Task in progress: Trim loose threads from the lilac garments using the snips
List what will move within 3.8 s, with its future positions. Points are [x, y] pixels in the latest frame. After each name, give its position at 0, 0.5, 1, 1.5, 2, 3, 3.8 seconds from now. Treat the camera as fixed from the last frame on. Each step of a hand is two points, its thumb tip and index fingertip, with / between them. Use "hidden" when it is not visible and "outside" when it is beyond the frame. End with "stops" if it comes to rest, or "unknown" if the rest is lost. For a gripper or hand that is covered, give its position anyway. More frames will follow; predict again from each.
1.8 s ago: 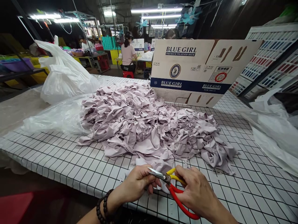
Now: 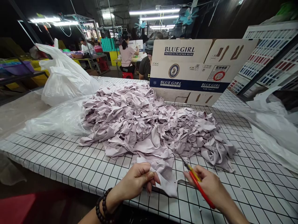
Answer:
red and yellow handled snips: [196, 179] [229, 193] stops
lilac garment: [161, 171] [162, 172] [149, 164] [146, 152] [160, 156] [177, 162] [154, 159]
left hand: [158, 173]/[159, 185] [155, 169]/[158, 177] [152, 168]/[157, 158] [119, 130]/[124, 131] [137, 138]/[139, 137] [162, 159]/[159, 161] [170, 114]/[166, 116]
right hand: [184, 174]/[198, 182] [189, 185]/[192, 181] [156, 163]/[153, 164] [163, 147]/[164, 146] [170, 137]/[170, 139] [175, 135]/[160, 139] [163, 142]/[135, 153]

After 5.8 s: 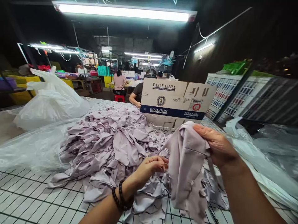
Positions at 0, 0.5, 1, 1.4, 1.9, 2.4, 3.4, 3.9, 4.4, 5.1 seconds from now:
lilac garment: [187, 168] [169, 193] outside [170, 223] outside outside outside outside outside outside
left hand: [166, 162]/[165, 167] [165, 171]/[170, 172] [171, 196]/[173, 206] [164, 190]/[166, 189] [167, 206]/[169, 203] [164, 212]/outside [160, 221]/outside [162, 207]/[165, 220] [167, 207]/[172, 217] [168, 210]/outside

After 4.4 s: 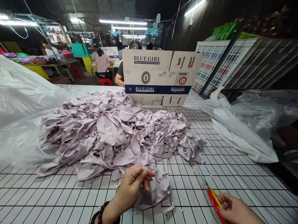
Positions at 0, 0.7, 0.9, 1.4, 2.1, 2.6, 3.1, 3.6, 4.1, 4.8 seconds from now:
red and yellow handled snips: [212, 195] [154, 179] [154, 177] [154, 179] [158, 183] [160, 184] [162, 183] [200, 182] [200, 190] [200, 190]
lilac garment: [155, 188] [147, 192] [146, 192] [145, 193] [146, 194] [147, 194] [148, 193] [141, 180] [140, 192] [140, 186]
left hand: [149, 170]/[154, 177] [149, 173]/[150, 189] [150, 172]/[152, 186] [149, 173]/[152, 184] [148, 174]/[152, 184] [148, 175]/[151, 187] [148, 174]/[151, 187] [110, 172]/[115, 183] [112, 182]/[113, 196] [115, 194]/[110, 212]
right hand: [212, 202]/[217, 201] [160, 190]/[168, 179] [159, 189]/[168, 179] [158, 189]/[167, 179] [159, 187]/[170, 182] [160, 185]/[171, 183] [160, 184]/[174, 181] [197, 183]/[207, 188] [145, 182]/[143, 179] [167, 208]/[168, 212]

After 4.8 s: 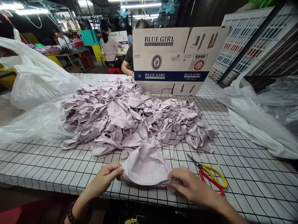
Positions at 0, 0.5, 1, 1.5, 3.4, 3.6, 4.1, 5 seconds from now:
lilac garment: [146, 166] [151, 146] [148, 147] [149, 148] [147, 156] [145, 157] [133, 160] [137, 162]
left hand: [124, 168]/[120, 182] [124, 139]/[128, 138] [119, 145]/[123, 146] [139, 158]/[138, 158] [136, 170]/[141, 171] [131, 172]/[137, 175] [127, 166]/[136, 174] [128, 153]/[136, 161]
right hand: [171, 186]/[171, 190] [171, 126]/[168, 124] [153, 163]/[159, 163] [158, 164]/[161, 164] unknown

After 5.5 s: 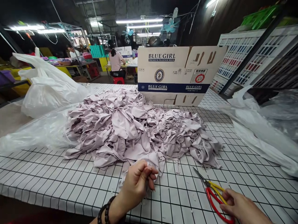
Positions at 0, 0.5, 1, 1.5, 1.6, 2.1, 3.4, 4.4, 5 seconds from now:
red and yellow handled snips: [213, 190] [198, 195] [170, 183] [168, 182] [167, 182] [168, 183] [213, 193] stops
lilac garment: [147, 168] [147, 166] [146, 164] [145, 165] [145, 165] [145, 166] [148, 169] [141, 181] [143, 187]
left hand: [152, 166]/[156, 175] [152, 172]/[160, 179] [148, 175]/[154, 190] [149, 173]/[152, 189] [149, 173]/[153, 188] [151, 172]/[153, 187] [143, 177]/[151, 171] [126, 191]/[125, 198] [144, 167]/[138, 174]
right hand: [222, 204]/[226, 204] [189, 207]/[190, 186] [166, 192]/[176, 181] [165, 188]/[176, 185] [164, 188]/[177, 186] [166, 185]/[179, 186] [209, 191]/[214, 194] [155, 163]/[157, 167] [159, 174]/[154, 156]

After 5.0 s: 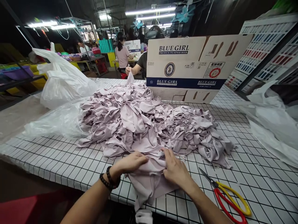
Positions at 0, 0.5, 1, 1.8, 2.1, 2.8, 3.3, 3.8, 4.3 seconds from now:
lilac garment: [149, 179] [144, 165] [170, 177] [150, 145] [142, 149] [109, 73] hidden hidden hidden
lilac garment: hidden hidden hidden hidden hidden hidden [152, 122] [163, 166] [162, 169]
right hand: [165, 168]/[160, 151] [173, 151]/[163, 153] unknown

